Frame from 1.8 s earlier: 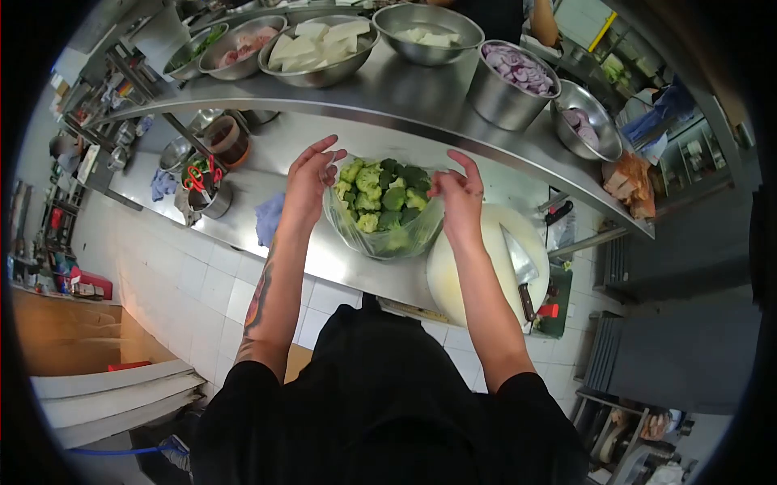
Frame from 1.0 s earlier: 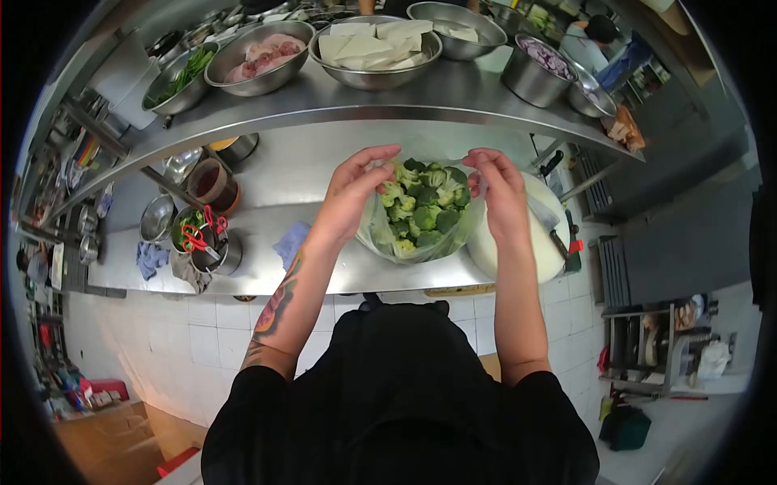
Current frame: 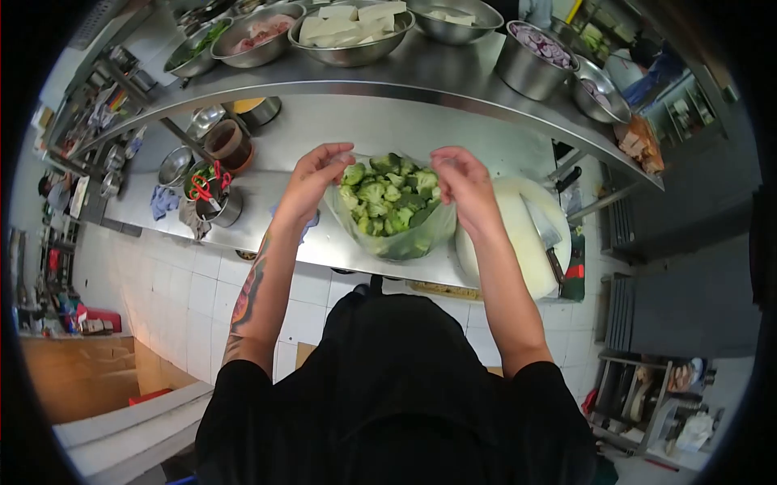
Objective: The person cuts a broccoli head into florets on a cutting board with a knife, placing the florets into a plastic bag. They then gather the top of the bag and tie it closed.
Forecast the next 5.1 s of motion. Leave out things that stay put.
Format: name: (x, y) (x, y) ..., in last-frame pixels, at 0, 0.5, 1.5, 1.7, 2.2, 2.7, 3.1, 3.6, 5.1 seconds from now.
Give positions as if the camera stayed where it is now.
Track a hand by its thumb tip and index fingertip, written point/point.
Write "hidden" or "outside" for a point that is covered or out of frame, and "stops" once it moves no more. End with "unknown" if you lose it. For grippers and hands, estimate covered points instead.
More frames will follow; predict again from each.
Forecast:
clear plastic bag of broccoli florets: (390, 205) (403, 216) (395, 215) (398, 215) (399, 206) (401, 209) (404, 213) (400, 206) (401, 214)
small loose broccoli piece: hidden (465, 192) (465, 192) (465, 192) (465, 192) hidden hidden hidden (504, 214)
left hand: (345, 155)/(353, 147) (398, 172)/(406, 155) (397, 213)/(389, 210) (398, 201)/(395, 198) (401, 196)/(396, 193) (405, 199)/(395, 197) (409, 196)/(397, 195) (404, 211)/(395, 215) (374, 215)/(369, 215)
right hand: (428, 161)/(426, 161) (412, 182)/(407, 178) (408, 185)/(409, 181) (412, 182)/(412, 180) (413, 232)/(411, 221) (405, 236)/(416, 237) (410, 210)/(409, 206) (422, 205)/(422, 213) (503, 213)/(507, 206)

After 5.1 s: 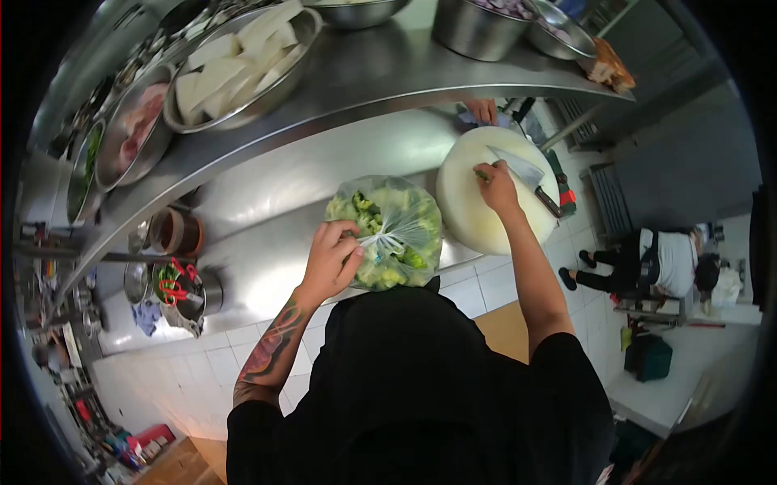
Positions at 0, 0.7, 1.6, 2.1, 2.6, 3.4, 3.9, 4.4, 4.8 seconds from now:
left hand: (360, 248)/(354, 249) (360, 247)/(354, 248) (358, 241)/(356, 242) (360, 243)/(358, 241) (353, 237)/(345, 231) (364, 290)/(370, 281) (419, 268)/(417, 230) (415, 248)/(408, 214) (412, 251)/(404, 217)
right hand: (479, 175)/(481, 165) (356, 197)/(356, 175) (391, 248)/(399, 244) (401, 233)/(400, 234) (410, 249)/(422, 261) (389, 183)/(402, 191) (353, 276)/(351, 274) (344, 272)/(343, 272) (406, 230)/(407, 229)

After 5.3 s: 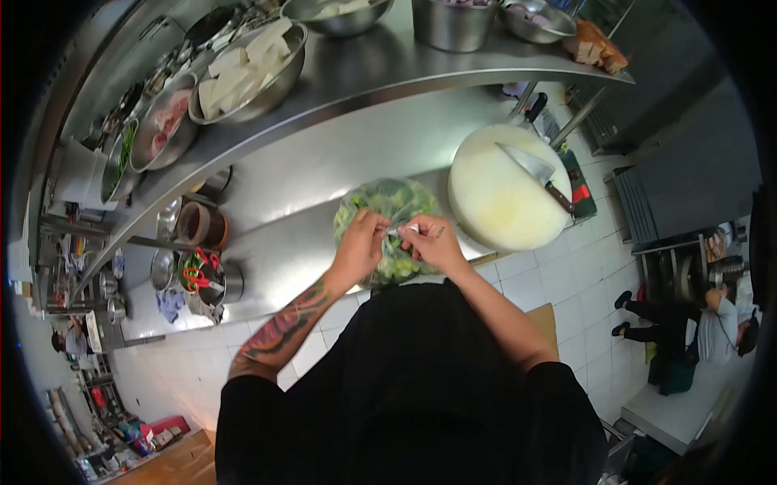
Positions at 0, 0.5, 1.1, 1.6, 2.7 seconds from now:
left hand: (379, 230)/(385, 222) (380, 235)/(379, 237) (371, 228)/(372, 217) (375, 218)/(373, 215) (382, 228)/(384, 229)
right hand: (400, 225)/(402, 234) (409, 251)/(415, 249) (377, 238)/(387, 245) (393, 205)/(399, 202) (391, 241)/(395, 232)

